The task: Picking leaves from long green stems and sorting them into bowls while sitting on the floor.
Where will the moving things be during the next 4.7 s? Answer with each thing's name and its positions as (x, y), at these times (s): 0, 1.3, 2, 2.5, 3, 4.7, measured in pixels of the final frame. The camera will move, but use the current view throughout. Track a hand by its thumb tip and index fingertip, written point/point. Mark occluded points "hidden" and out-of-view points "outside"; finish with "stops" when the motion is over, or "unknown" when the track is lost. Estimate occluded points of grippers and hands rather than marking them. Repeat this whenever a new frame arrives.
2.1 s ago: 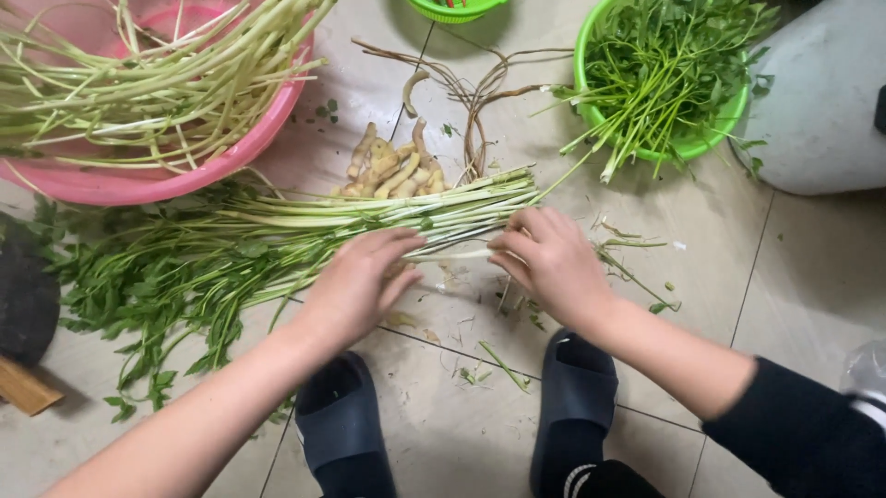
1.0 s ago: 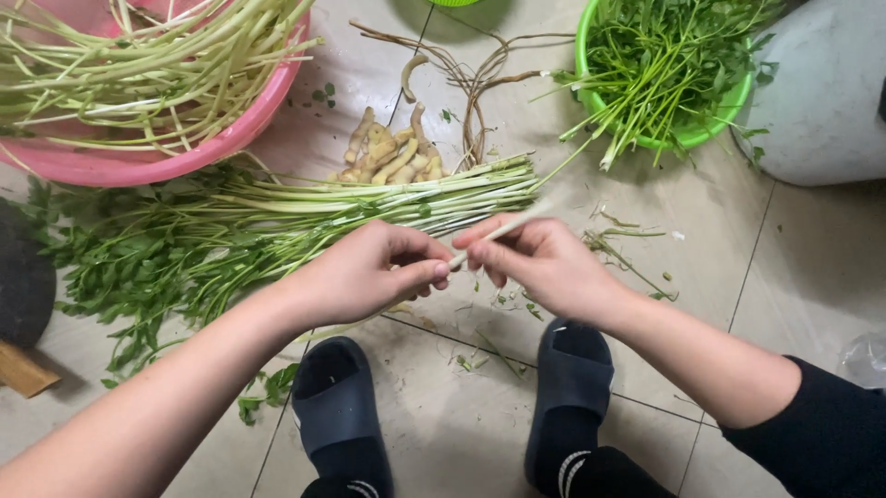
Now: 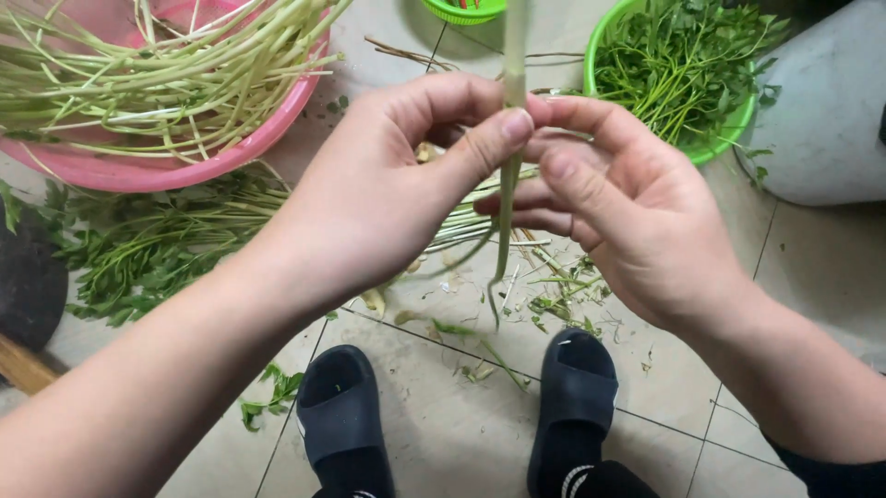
long pale green stem: (514, 111) (390, 93) (376, 98) (369, 103) (252, 61) outside
leafy stem top: hidden hidden hidden (510, 325) (712, 196) (689, 67)
left hand: (516, 131)/(538, 133) outside outside outside outside (51, 5)/outside
right hand: (561, 163)/(526, 111) (537, 241)/(523, 241) (488, 260)/(457, 240) (490, 253)/(488, 264) (819, 21)/(752, 52) (628, 185)/(630, 141)

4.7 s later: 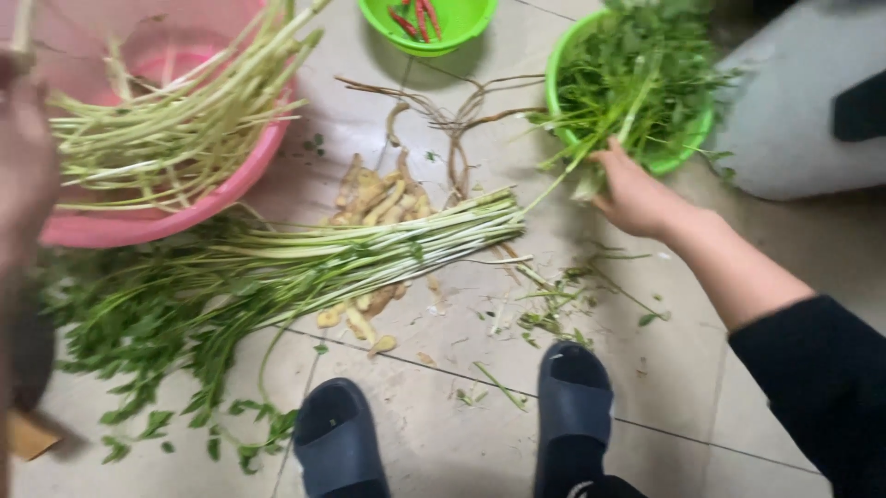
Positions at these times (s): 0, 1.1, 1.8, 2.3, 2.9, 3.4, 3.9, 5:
long pale green stem: hidden hidden (434, 266) (447, 260) (432, 274) (411, 230) (400, 181) (369, 156)
left hand: (25, 81)/(29, 61) (358, 249)/(366, 244) (421, 277)/(432, 274) (435, 261)/(426, 225) (419, 274)/(429, 242) (390, 238)/(417, 209) (386, 202)/(400, 198) (363, 172)/(374, 175)
right hand: (596, 203)/(594, 161) (464, 229)/(459, 224) (505, 186)/(501, 189) (511, 252)/(505, 216) (600, 164)/(593, 166) (527, 359)/(488, 344) (479, 327)/(480, 322) (530, 171)/(533, 178)

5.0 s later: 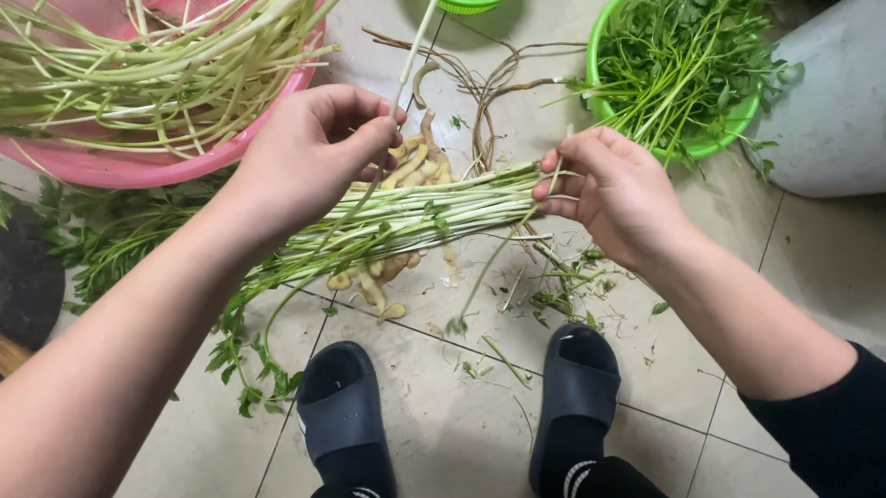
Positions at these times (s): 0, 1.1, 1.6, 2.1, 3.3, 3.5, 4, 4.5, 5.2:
long pale green stem: (395, 113) (415, 76) (381, 54) (216, 9) (146, 57) stops
leafy stem top: hidden (269, 330) (277, 296) (329, 313) hidden hidden hidden hidden hidden
left hand: (390, 128)/(401, 133) (416, 24)/(440, 38) unknown
right hand: (569, 143)/(572, 151) (396, 226)/(363, 205) (347, 225)/(321, 213) (402, 228)/(393, 237) (786, 35)/(801, 71) (692, 112)/(753, 80) (509, 219)/(495, 218) (483, 280)/(470, 273) (483, 184)/(450, 154)

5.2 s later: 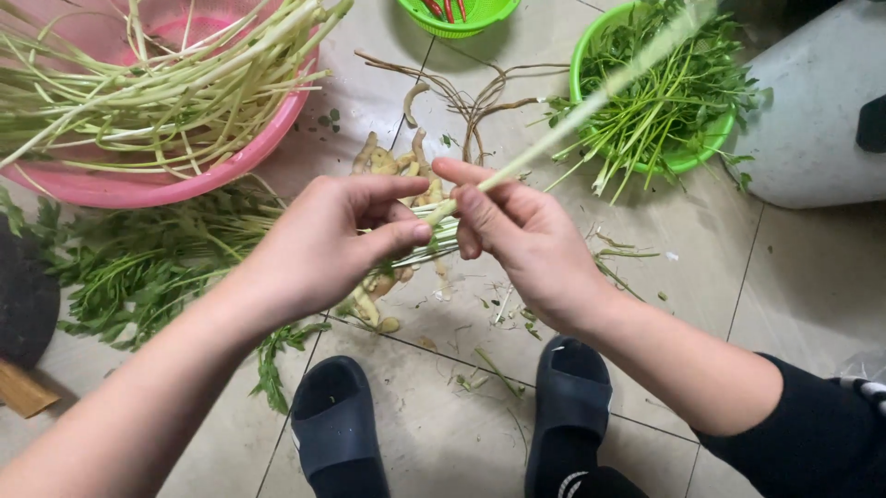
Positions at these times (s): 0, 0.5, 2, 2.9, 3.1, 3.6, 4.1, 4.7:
long pale green stem: (450, 208) (442, 248) (435, 266) (444, 277) (441, 282) (438, 285) (417, 253) (399, 185)
left hand: (421, 238)/(430, 189) (424, 272)/(425, 193) (413, 295)/(434, 279) (429, 299)/(446, 306) (427, 305)/(442, 310) (420, 314)/(435, 318) (412, 278)/(421, 279) (410, 204)/(410, 213)
right hand: (467, 199)/(436, 170) (459, 255)/(449, 264) (589, 142)/(548, 127) (535, 217)/(522, 213) (549, 196)/(539, 199) (577, 156)/(561, 138) (655, 163)/(676, 183) (532, 297)/(500, 274)

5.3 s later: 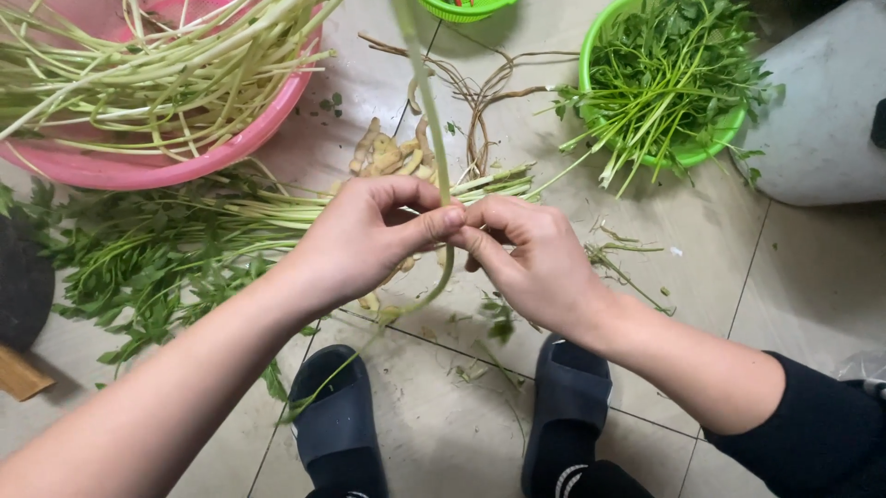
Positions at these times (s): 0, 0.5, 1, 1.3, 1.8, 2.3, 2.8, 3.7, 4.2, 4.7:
long pale green stem: (443, 187) (419, 148) (360, 184) (356, 178) (374, 121) (234, 70) hidden hidden hidden hidden
leafy stem top: hidden hidden (492, 362) (480, 360) (514, 292) (592, 267) (731, 25) hidden hidden hidden
left hand: (456, 221)/(451, 230) (429, 134)/(445, 160) (285, 10)/(319, 21) (278, 12)/(315, 19) (360, 95)/(381, 88) outside outside (381, 201)/(389, 194) (379, 207)/(379, 200) (429, 232)/(428, 226)
right hand: (457, 234)/(456, 239) (486, 241)/(475, 235) (484, 317)/(453, 323) (471, 320)/(459, 320) (505, 226)/(505, 233) (652, 117)/(619, 156) (659, 126)/(658, 74) (540, 201)/(525, 198) (517, 231)/(507, 230) (506, 199)/(499, 174)

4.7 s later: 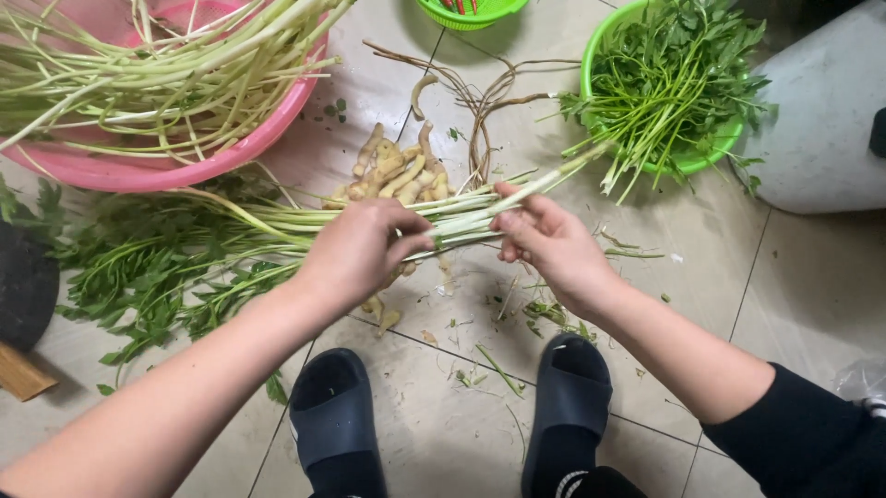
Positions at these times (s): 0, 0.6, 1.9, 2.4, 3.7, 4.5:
long curved pale green stem: (401, 245) (408, 265) (442, 296) (429, 304) (417, 307) (434, 317)
left hand: (426, 245)/(425, 240) (450, 244)/(463, 260) (471, 255)/(484, 260) (468, 264)/(466, 256) (460, 263)/(457, 256) (475, 263)/(493, 273)
right hand: (503, 214)/(497, 187) (522, 198)/(510, 164) (547, 167)/(527, 172) (499, 217)/(486, 213) (533, 191)/(513, 197) (569, 151)/(527, 129)

